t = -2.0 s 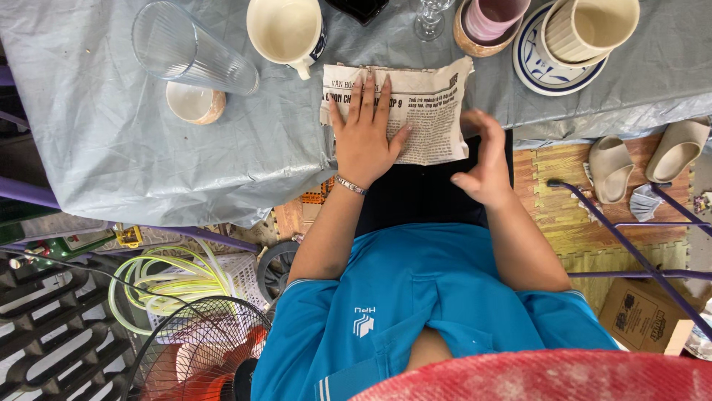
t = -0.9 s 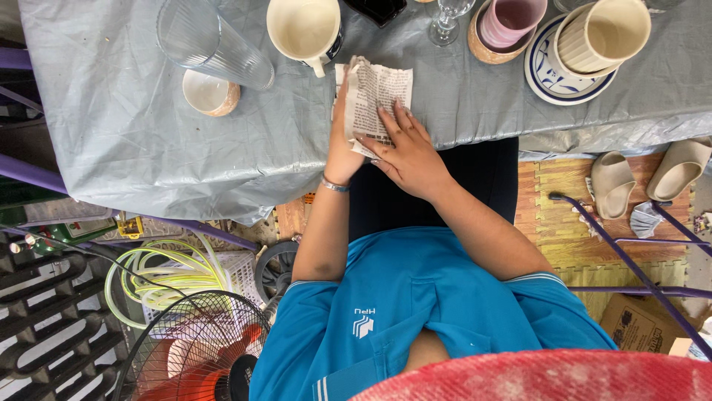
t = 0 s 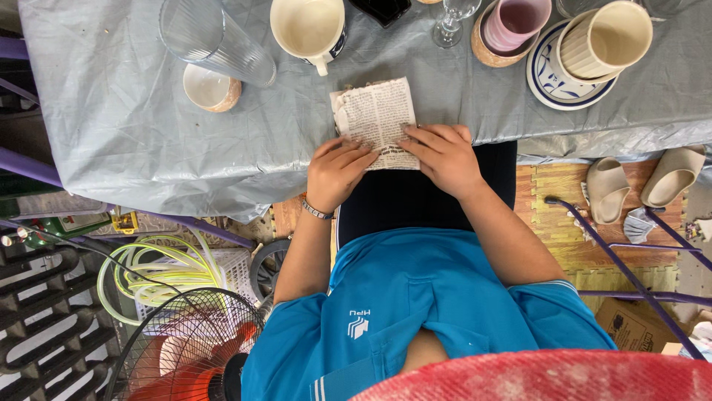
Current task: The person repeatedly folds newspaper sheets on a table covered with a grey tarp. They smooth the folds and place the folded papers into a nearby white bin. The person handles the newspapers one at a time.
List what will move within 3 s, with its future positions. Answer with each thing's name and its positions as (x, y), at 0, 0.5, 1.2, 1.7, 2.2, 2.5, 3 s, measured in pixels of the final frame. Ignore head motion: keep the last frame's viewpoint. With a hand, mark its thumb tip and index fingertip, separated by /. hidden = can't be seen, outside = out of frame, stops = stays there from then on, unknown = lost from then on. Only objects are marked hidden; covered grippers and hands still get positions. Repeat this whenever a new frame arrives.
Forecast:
black-and-white newspaper sheet: (376, 123) (386, 119) (383, 122) (403, 125) (392, 118) (394, 119) (394, 108)
left hand: (367, 165)/(374, 153) (364, 112)/(347, 102) (378, 134)/(380, 104) (402, 132)/(403, 95) (385, 123)/(383, 84) (395, 124)/(383, 86) (391, 122)/(377, 86)
right hand: (417, 158)/(402, 144) (407, 95)/(426, 110) (399, 160)/(393, 128) (427, 151)/(416, 143) (393, 105)/(394, 91) (393, 102)/(392, 76) (390, 128)/(397, 79)

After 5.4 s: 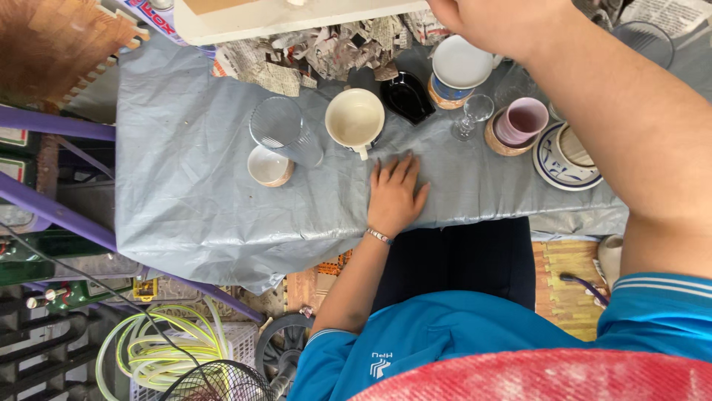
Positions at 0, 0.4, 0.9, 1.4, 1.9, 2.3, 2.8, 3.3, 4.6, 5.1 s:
newspaper sheet with red and yellow photos: hidden hidden hidden (410, 179) (405, 188) (404, 189) (400, 188) (401, 185) (393, 194) (411, 188)
left hand: (426, 182)/(418, 155) (424, 180)/(420, 158) (421, 177)/(413, 154) (399, 176)/(391, 181) (388, 177)/(384, 187) (389, 180)/(387, 179) (363, 176)/(371, 179) (370, 177)/(377, 184) (352, 179)/(365, 184) (369, 179)/(383, 180)

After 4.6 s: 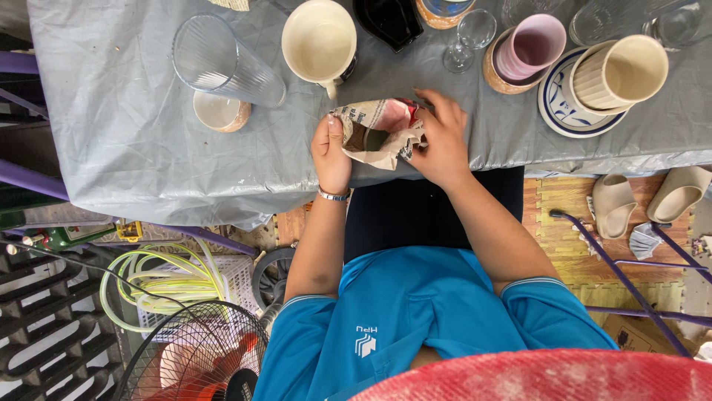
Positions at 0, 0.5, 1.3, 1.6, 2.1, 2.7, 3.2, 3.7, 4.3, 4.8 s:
newspaper sheet with red and yellow photos: (379, 130) (400, 124) (420, 122) (413, 121) (416, 130) (407, 120) (410, 102) (417, 118) (421, 122) (407, 125)
small grey-green dish: hidden (394, 137) (358, 27) (335, 34) (321, 47) stops
left hand: (333, 114)/(348, 119) (352, 114)/(368, 114) (391, 98)/(388, 109) (391, 94)/(389, 102) (382, 98)/(379, 112) (354, 109)/(361, 101) (346, 109)/(349, 99) (357, 110)/(344, 85) (414, 154)/(415, 128) (393, 157)/(398, 116)
right hand: (405, 140)/(414, 117) (403, 128)/(417, 94) outside/(389, 9) (340, 8)/outside (353, 56)/(371, 17) (413, 154)/(448, 110) (410, 155)/(418, 149) (425, 199)/(420, 174) (401, 191)/(397, 170) (397, 181)/(380, 164)

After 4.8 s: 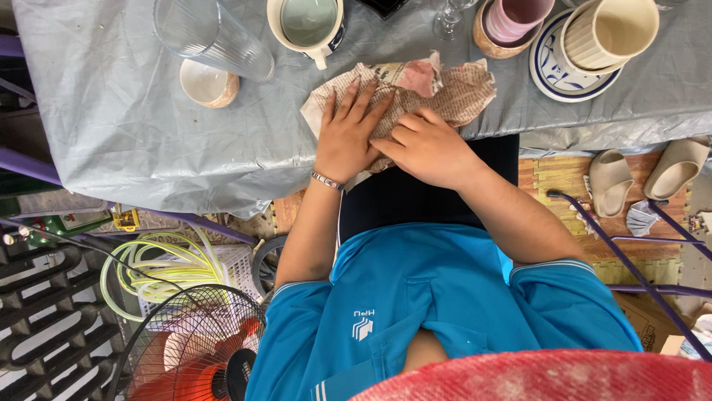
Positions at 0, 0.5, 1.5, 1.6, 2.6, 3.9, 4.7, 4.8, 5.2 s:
newspaper sheet with red and yellow photos: (400, 102) (393, 113) (399, 115) (398, 116) (406, 129) (414, 115) (400, 118) (398, 117) (394, 117)
left hand: (388, 137)/(391, 94) (393, 154)/(385, 97) (365, 162)/(370, 118) (365, 162)/(369, 117) (409, 125)/(394, 77) (370, 181)/(374, 152) (329, 135)/(330, 130) (327, 134)/(321, 128) (360, 128)/(356, 102)
right hand: (392, 159)/(374, 143) (401, 112)/(388, 83) (441, 92)/(453, 58) (442, 93)/(454, 70) (501, 104)/(492, 89) (437, 150)/(443, 136) (470, 106)/(481, 107) (470, 99)/(484, 108) (466, 103)/(476, 105)

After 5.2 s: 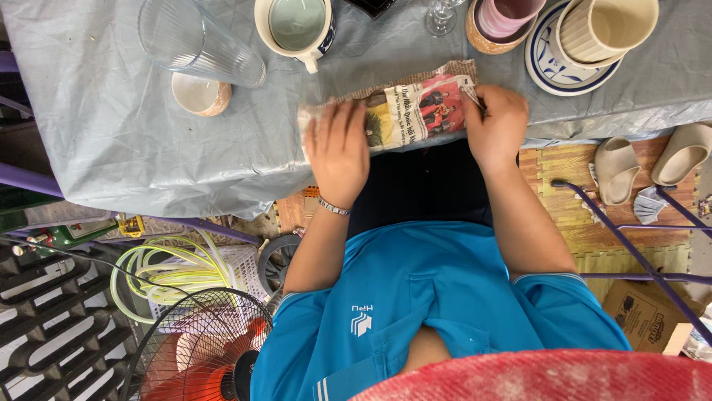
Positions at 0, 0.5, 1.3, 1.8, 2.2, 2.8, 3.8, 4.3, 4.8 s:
newspaper sheet with red and yellow photos: (392, 114) (394, 107) (392, 105) (390, 105) (396, 98) (386, 95) (396, 102) (395, 94) (400, 95)
left hand: (357, 127)/(352, 100) (378, 126)/(357, 93) (347, 162)/(340, 130) (393, 190)/(385, 172) (360, 131)/(374, 96) (377, 119)/(386, 93) (382, 132)/(374, 126) (383, 100)/(376, 80) (394, 115)/(388, 77)
right hand: (465, 97)/(474, 98) (478, 85)/(490, 81) (443, 122)/(458, 81) (399, 173)/(379, 147) (417, 127)/(420, 129) (405, 100)/(399, 71) (425, 128)/(422, 118) (411, 80)/(407, 57) (405, 101)/(411, 59)

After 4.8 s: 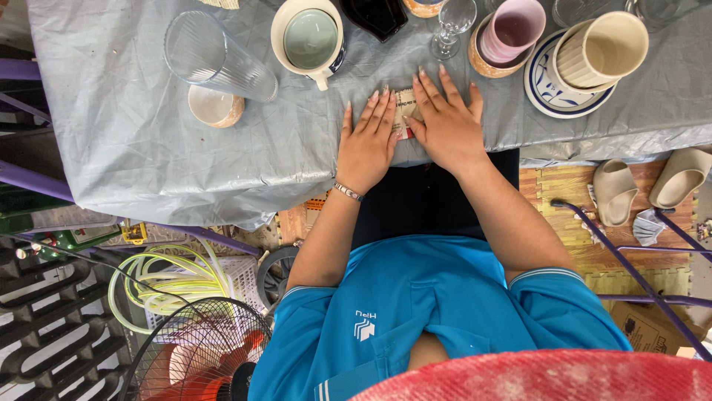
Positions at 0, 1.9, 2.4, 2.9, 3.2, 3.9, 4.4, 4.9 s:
crumpled newspaper bundle with orange print: hidden hidden hidden outside (396, 108) (390, 114) (399, 117) (415, 121)
left hand: (397, 133)/(392, 96) (405, 128)/(401, 97) (411, 122)/(409, 90) (405, 119)/(396, 84) (366, 118)/(350, 80) (385, 129)/(372, 92) (376, 127)/(369, 92) (367, 150)/(365, 120)

